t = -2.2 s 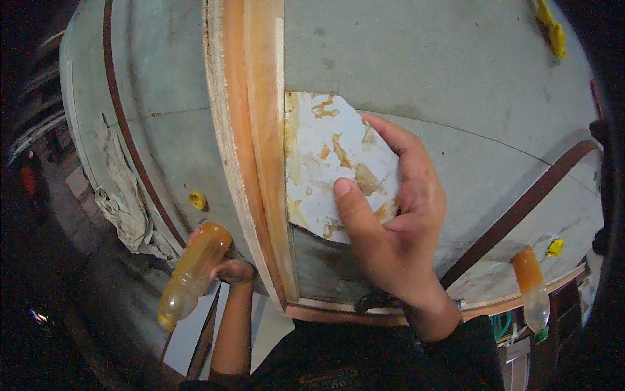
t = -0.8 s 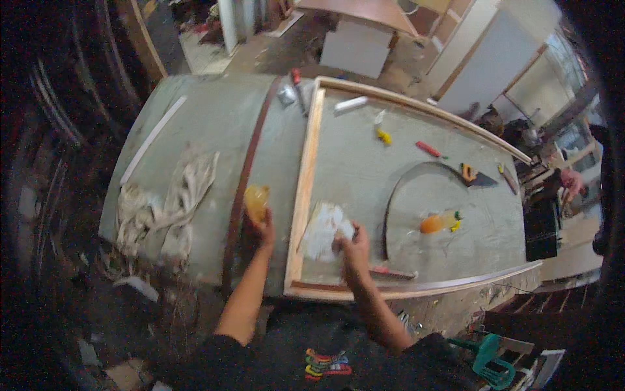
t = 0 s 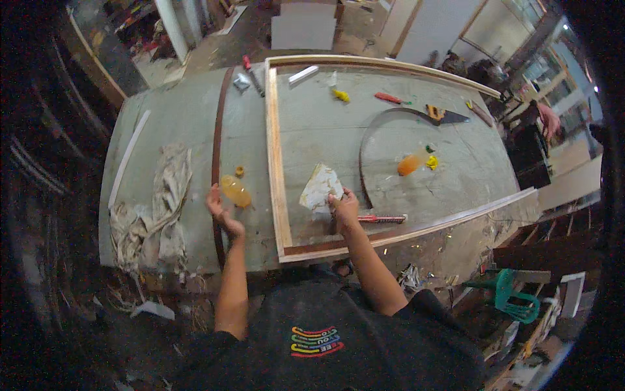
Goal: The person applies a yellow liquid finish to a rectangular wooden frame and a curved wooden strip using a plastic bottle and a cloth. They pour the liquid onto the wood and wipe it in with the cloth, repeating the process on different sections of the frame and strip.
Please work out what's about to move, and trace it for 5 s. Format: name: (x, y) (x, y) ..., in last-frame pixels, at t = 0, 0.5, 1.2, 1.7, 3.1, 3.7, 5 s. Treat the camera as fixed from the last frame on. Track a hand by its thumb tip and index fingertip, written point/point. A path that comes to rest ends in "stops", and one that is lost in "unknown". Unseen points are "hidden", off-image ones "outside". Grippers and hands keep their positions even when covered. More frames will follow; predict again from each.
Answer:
white glue-stained scraper sheet: (321, 188) (337, 194) (339, 196) (337, 196) (273, 171) (260, 155) (260, 155)
yellow bottle cap: (239, 172) (239, 172) (179, 163) (225, 183) (228, 176) stops
left hand: (226, 205)/(213, 189) (233, 179)/(239, 161) (192, 170)/(181, 165) (232, 188)/(218, 185) (214, 199)/(200, 185) (187, 295)/(177, 292) (181, 275)/(173, 277)
right hand: (328, 196)/(337, 187) (345, 200)/(350, 190) (349, 202)/(351, 193) (348, 201)/(350, 192) (281, 169)/(287, 164) (288, 180)/(298, 170) (277, 162)/(284, 149)

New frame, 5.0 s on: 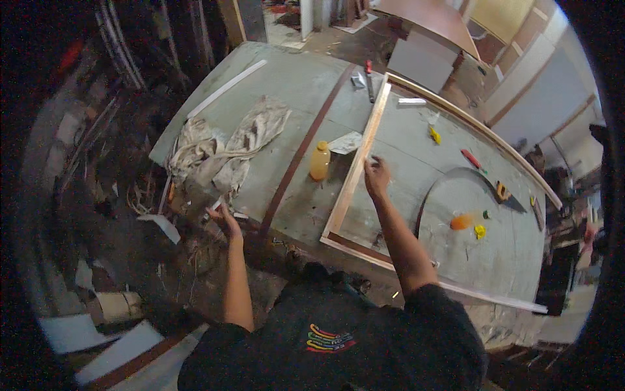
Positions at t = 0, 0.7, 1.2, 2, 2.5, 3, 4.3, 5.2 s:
left hand: (220, 206)/(210, 205) (248, 230)/(248, 210) (256, 277)/(251, 260) (405, 308)/(419, 302) (488, 334)/(500, 336) (516, 321)/(524, 321) (551, 299)/(554, 293) (553, 293)/(555, 287)
right hand: (361, 161)/(371, 154) (370, 336)/(381, 334) (351, 344)/(352, 345) (403, 357)/(396, 358) (416, 368)/(413, 368) (451, 355)/(447, 356) (495, 356)/(493, 356) (527, 323)/(525, 325)

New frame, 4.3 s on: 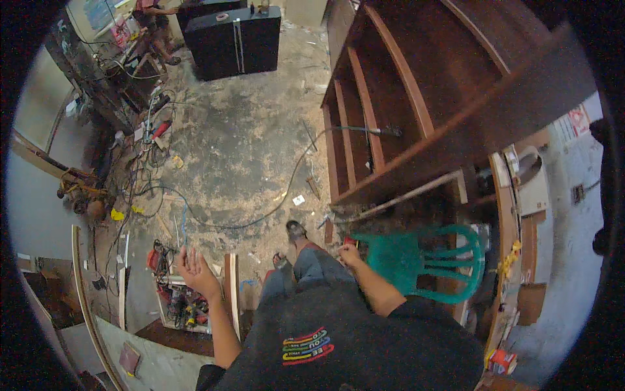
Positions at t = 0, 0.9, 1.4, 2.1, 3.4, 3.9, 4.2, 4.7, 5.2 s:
left hand: (199, 258)/(183, 250) (187, 221)/(172, 228) (150, 209)/(149, 213) (92, 178)/(89, 185) (86, 284)/(93, 301) (90, 301)/(98, 313) (95, 353)/(103, 364) outside outside
right hand: (339, 251)/(339, 254) (279, 143)/(282, 145) (220, 135)/(222, 134) (177, 134)/(179, 135) (79, 244)/(79, 242) (88, 289)/(89, 288) (103, 333)/(105, 333) (95, 334)/(95, 331) (123, 380)/(124, 378)

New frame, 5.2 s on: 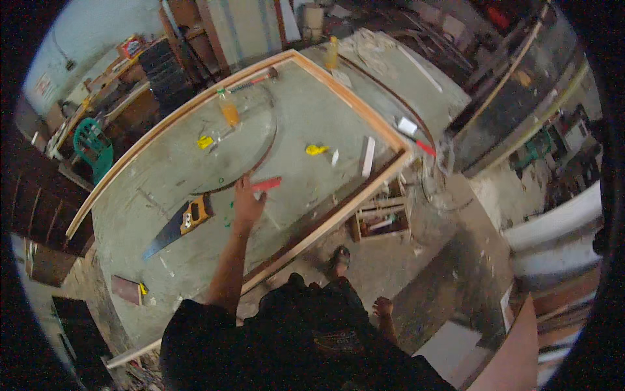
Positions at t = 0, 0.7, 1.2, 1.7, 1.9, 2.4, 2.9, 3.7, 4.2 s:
green-capped bottle of amber glue: (228, 109) (228, 109) (228, 109) (228, 109) (228, 109) (228, 109) (241, 104) (210, 137) (264, 176)
flexible dark edging strip: (272, 140) (266, 178) (261, 209) (250, 231) (258, 228) (253, 232) (242, 246) (240, 245) (247, 240)
left hand: (264, 193)/(252, 172) (242, 212)/(241, 205) (227, 246)/(227, 240) (216, 263)/(217, 258) (221, 264)/(220, 258) (226, 263)/(222, 261) (231, 263)/(226, 260) (228, 263)/(214, 252) (226, 265)/(216, 253)
right hand: (373, 301)/(372, 301) (412, 186)/(412, 184) (309, 189)/(308, 187) (292, 149)/(292, 147) (275, 109)/(274, 108) (222, 101)/(212, 108) (253, 96)/(239, 110) (202, 120)/(197, 123) (252, 180)/(251, 165)

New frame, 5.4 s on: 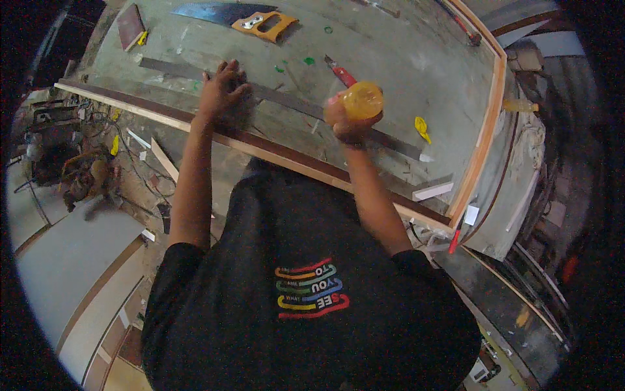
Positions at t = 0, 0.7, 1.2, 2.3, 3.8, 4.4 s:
green-capped bottle of amber glue: (359, 104) (294, 95) (319, 113) (305, 102) (344, 114) (358, 125)
flexible dark edging strip: (283, 99) (258, 98) hidden hidden (247, 95) (259, 96)
left hand: (242, 88)/(241, 73) (226, 89)/(222, 55) unknown
right hand: (329, 99)/(351, 89) (270, 87)/(301, 84) (300, 98)/(333, 101) (309, 95)/(313, 92) (338, 104)/(362, 107) (355, 110)/(378, 123)

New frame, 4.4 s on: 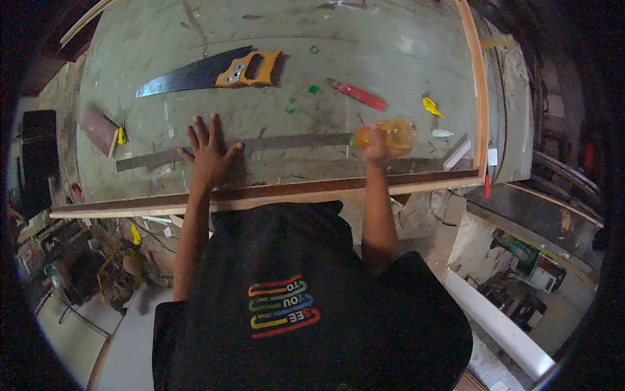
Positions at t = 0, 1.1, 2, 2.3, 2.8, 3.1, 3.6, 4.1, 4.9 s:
green-capped bottle of amber glue: (385, 137) (448, 78) (532, 165) (538, 170) (541, 177) (545, 184) (544, 184) (317, 138) (413, 127)
flexible dark edging strip: (273, 143) (279, 132) (294, 137) (292, 137) (291, 137) (289, 138) (283, 138) stops
left hand: (240, 146)/(214, 116) (243, 133)/(225, 108) (239, 144)/(215, 116) stops
right hand: (377, 124)/(398, 125) (456, 56)/(446, 55) (563, 192)/(553, 164) (570, 201)/(561, 167) (576, 205)/(565, 170) (580, 210)/(569, 176) (579, 217)/(573, 181) (295, 140)/(319, 119) (407, 118)/(422, 118)

